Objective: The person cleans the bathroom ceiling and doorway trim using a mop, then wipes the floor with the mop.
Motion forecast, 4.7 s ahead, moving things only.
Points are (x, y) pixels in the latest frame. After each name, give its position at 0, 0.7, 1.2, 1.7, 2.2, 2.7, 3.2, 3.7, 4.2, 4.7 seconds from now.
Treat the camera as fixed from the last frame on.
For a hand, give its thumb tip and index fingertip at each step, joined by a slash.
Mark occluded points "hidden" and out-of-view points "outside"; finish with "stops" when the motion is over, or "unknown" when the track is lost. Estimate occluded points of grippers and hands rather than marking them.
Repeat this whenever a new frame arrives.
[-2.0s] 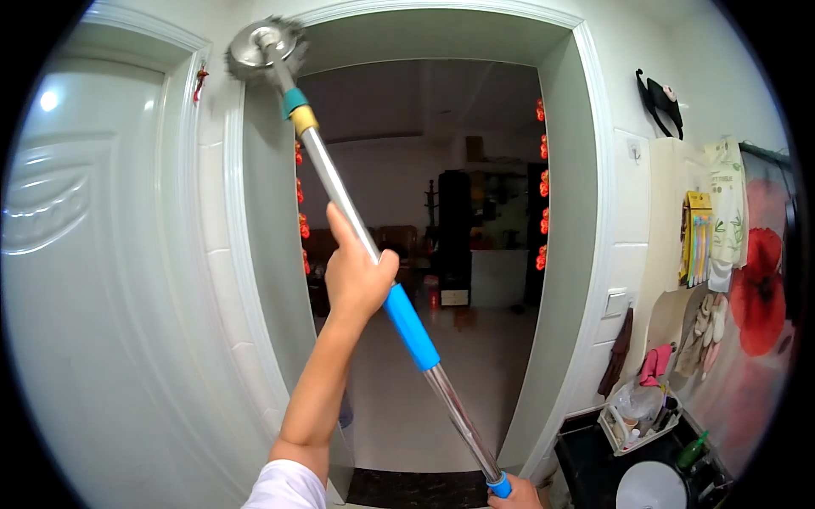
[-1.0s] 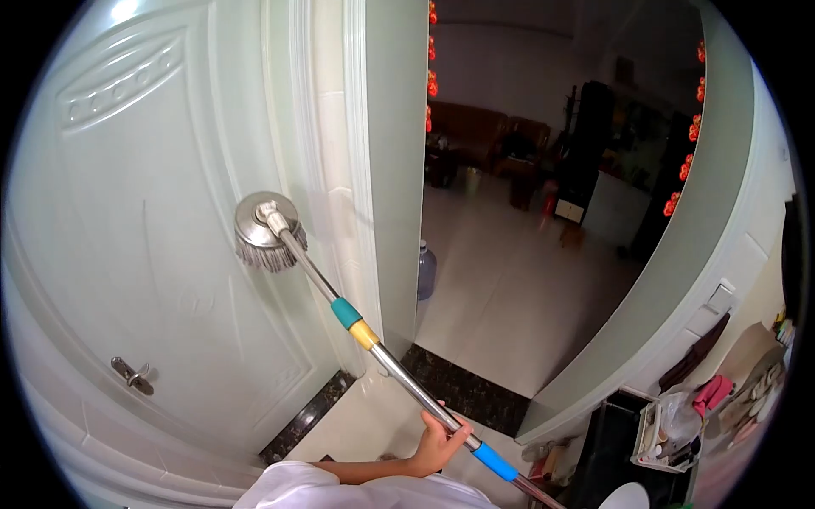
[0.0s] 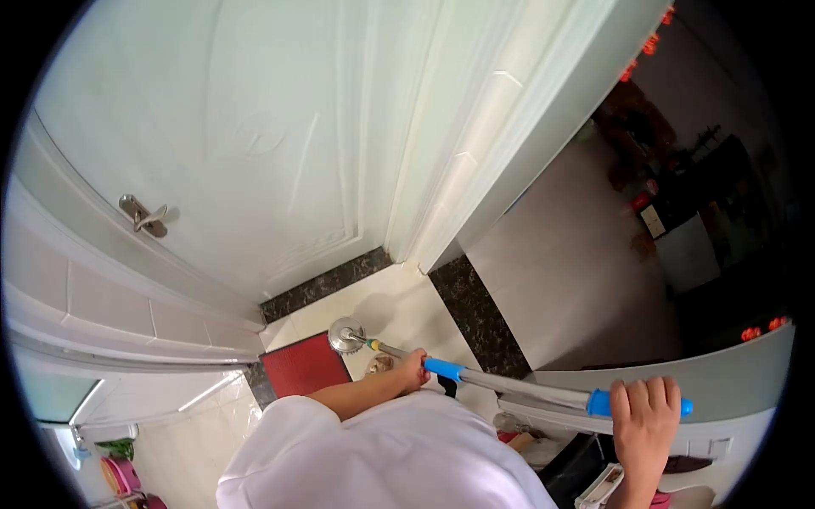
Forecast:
spin mop with steel pole and blue grips: (478, 378) (453, 345) (499, 365) (464, 400) (384, 410) (353, 444) (380, 452) (338, 436) (306, 407) (295, 449)
left hand: (426, 353)/(424, 357) (396, 336)/(394, 342) (422, 366)/(424, 372) (393, 404)/(394, 409) (334, 409)/(337, 415) (289, 434)/(300, 429) (311, 455)/(315, 450) (277, 427)/(286, 420) (303, 380)/(303, 386) (300, 425)/(302, 434)
right hand: (623, 405)/(629, 388) (588, 317)/(575, 296) (637, 311)/(635, 298) (597, 350)/(598, 345) (443, 408)/(436, 402) (453, 463)/(422, 459) (478, 475)/(445, 479) (467, 455)/(422, 455) (424, 413)/(377, 405) (347, 434)/(318, 440)

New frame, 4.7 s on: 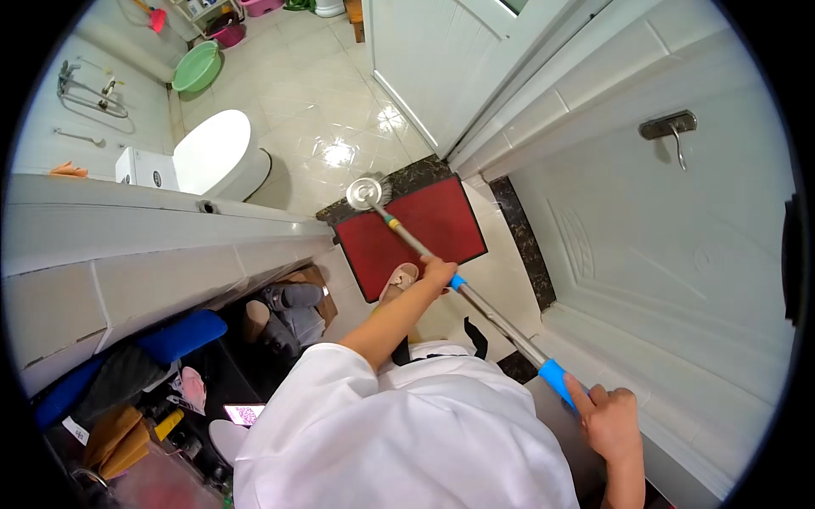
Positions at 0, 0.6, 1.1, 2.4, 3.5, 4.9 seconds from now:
spin mop with steel pole and blue grips: (462, 286) (483, 281) (455, 285) (526, 329) (538, 409) (565, 412)
left hand: (454, 266)/(433, 262) (476, 262)/(450, 250) (450, 265)/(428, 260) (519, 311)/(502, 296) (531, 398)/(524, 382) (559, 393)/(547, 387)
right hand: (586, 411)/(573, 381) (571, 431)/(566, 396) (579, 421)/(566, 386) (535, 460)/(550, 434) outside/(510, 500) (580, 503)/(584, 487)

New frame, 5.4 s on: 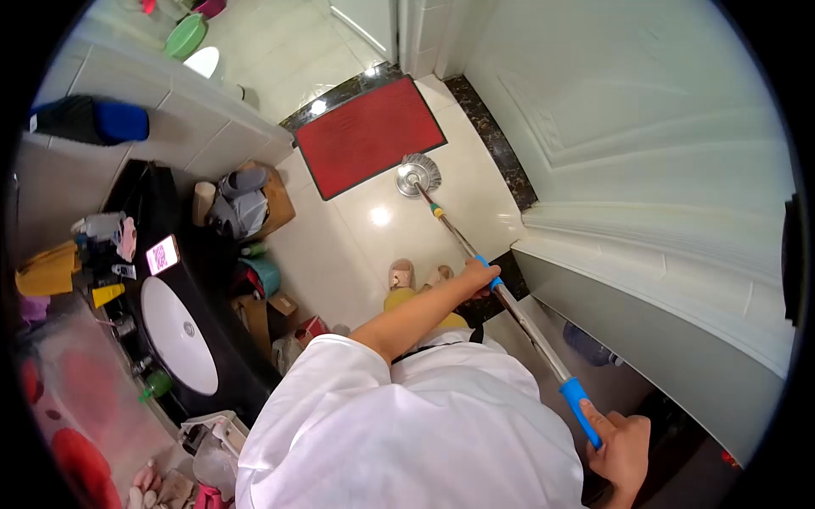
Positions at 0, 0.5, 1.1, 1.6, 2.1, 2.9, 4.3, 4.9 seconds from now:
spin mop with steel pole and blue grips: (500, 288) (426, 305) (450, 334) (488, 347) (405, 351) (397, 371) (519, 376) (558, 317)
left hand: (499, 270)/(473, 268) (436, 282)/(419, 284) (455, 301)/(444, 300) (495, 307)/(478, 307) (406, 304)/(404, 309) (386, 316)/(377, 319) (506, 324)/(505, 334) (541, 273)/(535, 282)
right hand: (595, 446)/(588, 406) (557, 457)/(531, 425) (589, 446)/(580, 426) (611, 459)/(601, 445) (543, 438)/(529, 426) (495, 470)/(524, 459) (633, 478)/(638, 468) (664, 450)/(670, 443)

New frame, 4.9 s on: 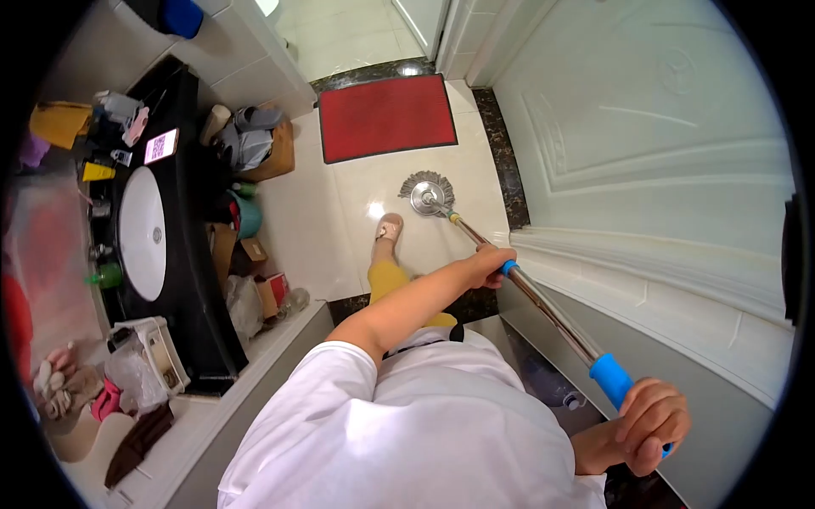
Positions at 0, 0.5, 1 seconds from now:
spin mop with steel pole and blue grips: (522, 280) (525, 159) (535, 119)
left hand: (513, 257)/(506, 264) (535, 166)/(526, 168) (564, 139)/(522, 144)
right hand: (647, 441)/(649, 444) (595, 460)/(637, 441) unknown

